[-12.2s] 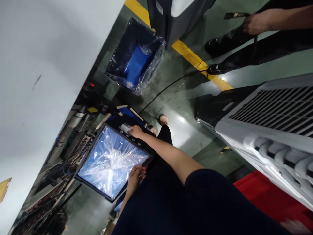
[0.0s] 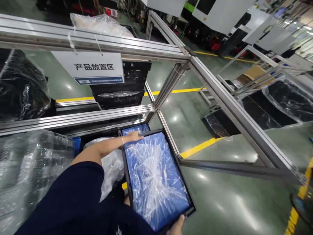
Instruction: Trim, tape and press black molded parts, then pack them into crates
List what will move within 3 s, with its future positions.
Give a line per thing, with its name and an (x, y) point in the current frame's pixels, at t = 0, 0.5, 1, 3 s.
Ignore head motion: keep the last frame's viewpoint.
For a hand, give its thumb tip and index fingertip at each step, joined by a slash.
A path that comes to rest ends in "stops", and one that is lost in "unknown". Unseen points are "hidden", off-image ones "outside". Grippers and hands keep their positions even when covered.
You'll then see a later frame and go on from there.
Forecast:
black crate with plastic-wrapped blue sheet: (156, 178) (147, 142) (150, 144) (152, 174)
clear plastic bag: (111, 166) (111, 166) (111, 166) (105, 159)
left hand: (144, 137)/(138, 136) (126, 150)/(121, 147) unknown

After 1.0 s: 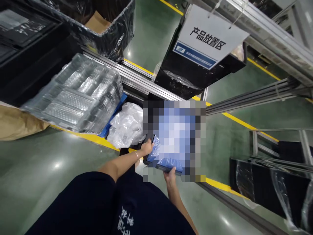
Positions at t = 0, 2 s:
black crate with plastic-wrapped blue sheet: (172, 138) (189, 162)
clear plastic bag: (127, 125) (141, 122)
right hand: (175, 167)/(172, 165) (169, 137)/(163, 125)

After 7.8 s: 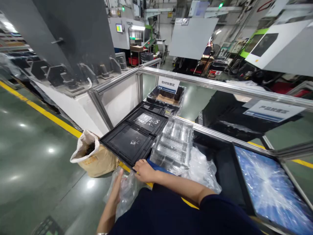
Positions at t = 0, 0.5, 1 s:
clear plastic bag: (124, 190) (140, 182) (146, 185)
left hand: (124, 169)/(128, 173) (133, 164)/(136, 163) (134, 173)/(137, 171)
right hand: (135, 176)/(134, 170) (163, 141)/(159, 134) (159, 137)/(154, 137)

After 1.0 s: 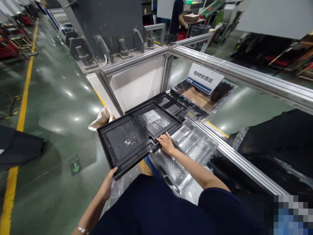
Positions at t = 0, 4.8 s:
clear plastic bag: (120, 186) outside
folded black crate: (138, 134) outside
right hand: (161, 142)/(155, 139) outside

